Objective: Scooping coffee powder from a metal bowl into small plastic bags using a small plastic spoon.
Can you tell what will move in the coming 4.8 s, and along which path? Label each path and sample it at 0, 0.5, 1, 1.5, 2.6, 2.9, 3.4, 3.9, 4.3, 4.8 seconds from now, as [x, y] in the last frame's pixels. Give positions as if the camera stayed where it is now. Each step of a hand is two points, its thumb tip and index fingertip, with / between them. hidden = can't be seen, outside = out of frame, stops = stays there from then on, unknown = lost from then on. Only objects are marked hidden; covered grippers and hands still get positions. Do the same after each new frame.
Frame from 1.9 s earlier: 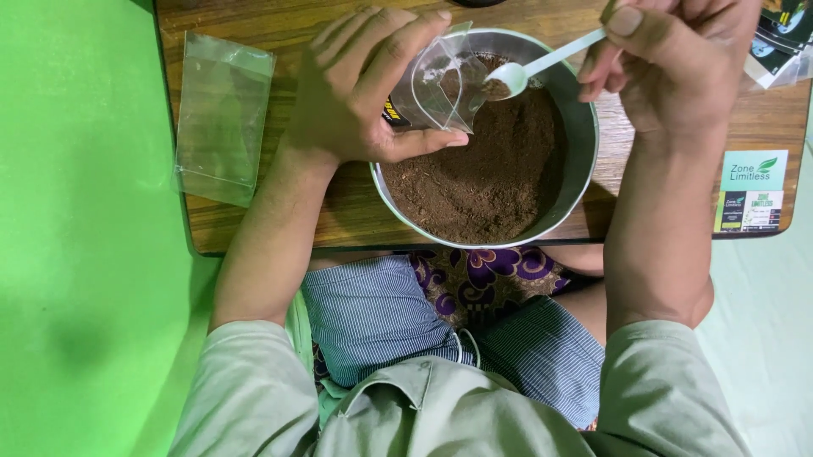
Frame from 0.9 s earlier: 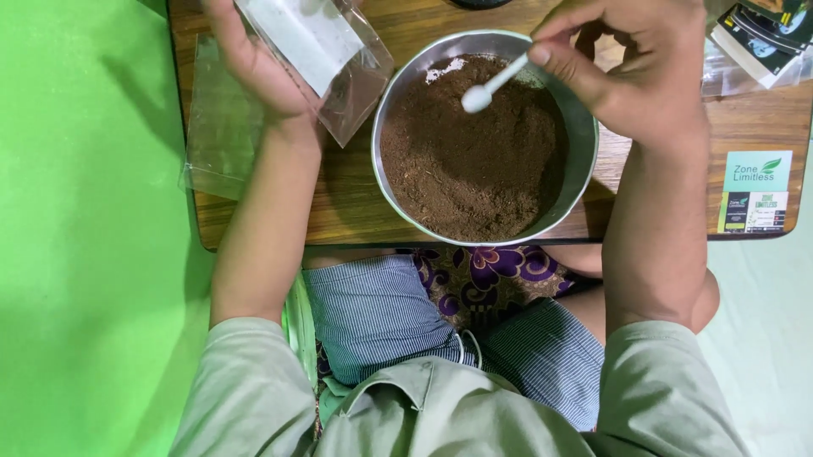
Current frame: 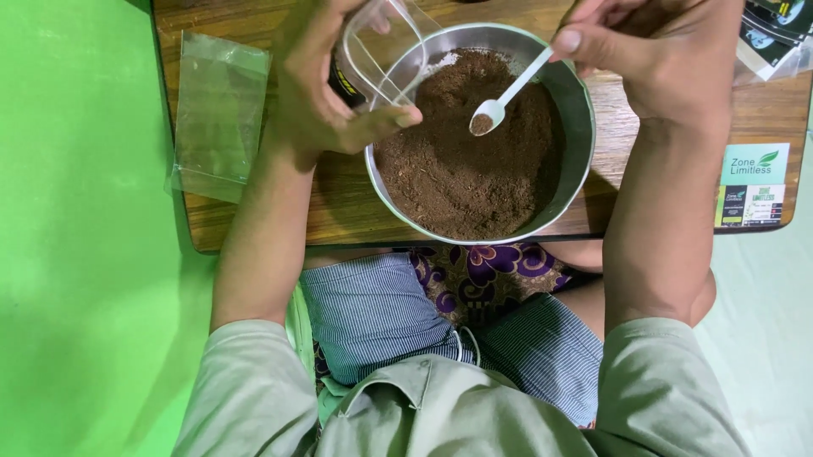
small white plastic spoon: [518, 85] [475, 56] [550, 27] [504, 71] [544, 55] [475, 110] [543, 34] [540, 51] [517, 81] [468, 135]
clear plastic bag with black and yellow label: [377, 60] [408, 83] [404, 74] [409, 73] [414, 73] [412, 76] [412, 85] stops
left hand: [420, 115]/outside [458, 136]/[436, 17] [448, 124]/[426, 9] [453, 118]/[431, 3] [461, 120]/[434, 6] [458, 123]/[432, 10] [459, 127]/[431, 20] [461, 130]/[434, 22] [462, 125]/[435, 29] [463, 120]/[433, 18]
right hand: [556, 38]/[579, 11] [530, 56]/[551, 54] [607, 5]/[617, 11] [529, 25]/[540, 9] [587, 9]/[614, 4] [497, 90]/[493, 80] outside [614, 40]/[630, 48] [567, 59]/[593, 59] [488, 109]/[484, 108]

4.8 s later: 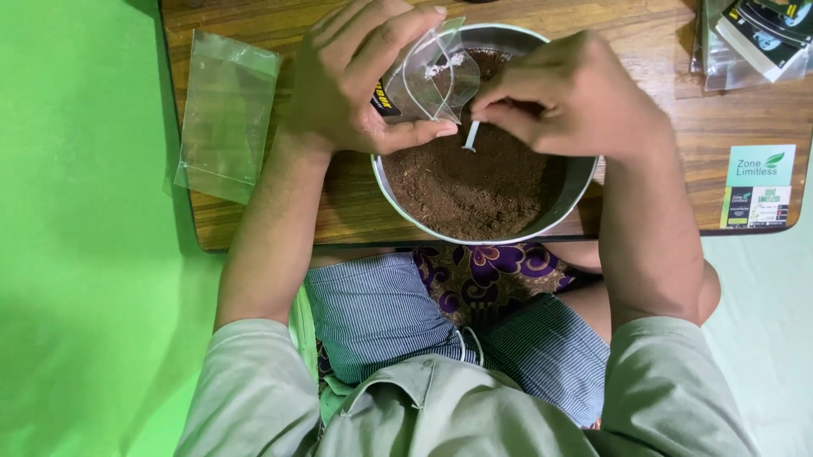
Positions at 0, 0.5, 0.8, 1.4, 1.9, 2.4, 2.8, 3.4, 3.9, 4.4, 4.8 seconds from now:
small white plastic spoon: [473, 132] [559, 27] [484, 61] [473, 134] [468, 129] [468, 129] [468, 129] [468, 129] [487, 113] [510, 106] [552, 68]
clear plastic bag with black and yellow label: [420, 80] [422, 77] [423, 75] [309, 39] [317, 68] [410, 130] [412, 124] [403, 92] [407, 56] [421, 69] [431, 77]
left hand: [468, 117]/[440, 11] [469, 113]/[444, 12] [469, 117]/[444, 8] outside [345, 131]/outside [445, 198]/[424, 60] [454, 196]/[431, 54] [446, 155]/[410, 7] [450, 115]/outside [460, 129]/outside [472, 132]/[452, 3]
right hand: [493, 106]/[489, 105] outside [556, 36]/[568, 48] [500, 108]/[482, 120] [483, 122]/[553, 136] [446, 188]/[497, 173] [447, 201]/[459, 148] [490, 87]/[506, 52] [494, 85]/[497, 83] [519, 77]/[520, 66] [585, 12]/outside

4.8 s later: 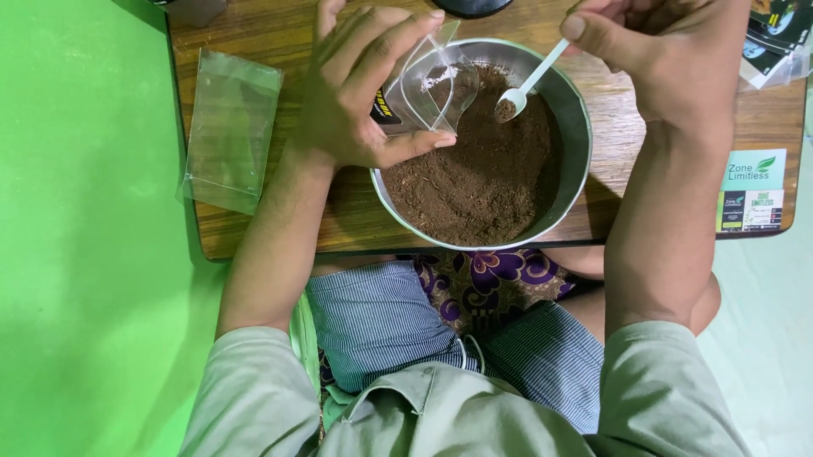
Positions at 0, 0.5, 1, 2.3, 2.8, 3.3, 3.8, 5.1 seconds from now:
small white plastic spoon: [535, 79] [537, 77] [475, 106] [521, 72] [485, 71] [574, 29] [449, 134] [478, 68]
clear plastic bag with black and yellow label: [422, 89] [433, 102] [425, 104] [410, 90] [419, 101] [372, 52] [303, 67] [417, 100]
left hand: [462, 140]/[438, 22] [475, 150]/[454, 38] [467, 156]/[447, 42] [456, 138]/[431, 42] [465, 147]/[443, 47] [410, 108]/[392, 2] outside [459, 145]/[444, 43]
right hand: [568, 28]/[592, 8] [590, 23]/[613, 7] [531, 121]/[538, 115] [564, 27]/[580, 15] [542, 38]/[562, 37] [657, 28]/[675, 12] [466, 117]/[460, 117] [530, 59]/[552, 55]

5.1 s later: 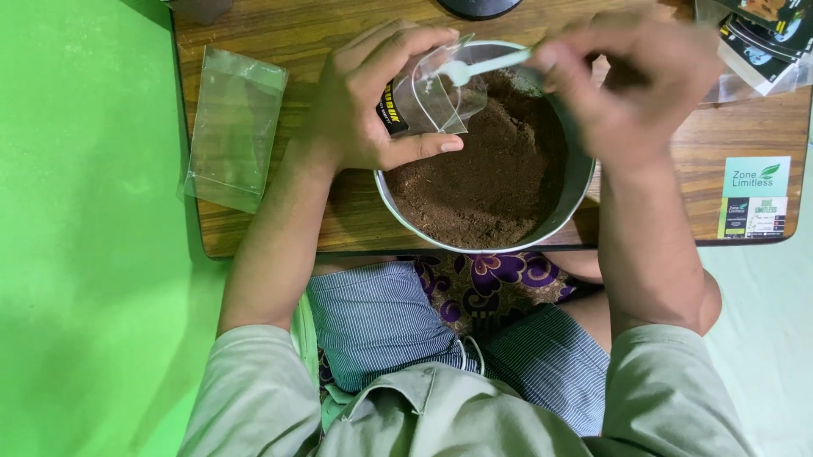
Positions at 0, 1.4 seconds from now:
clear plastic bag with black and yellow label: [426, 96] [410, 79]
left hand: [466, 143]/[455, 40] [458, 134]/[437, 21]

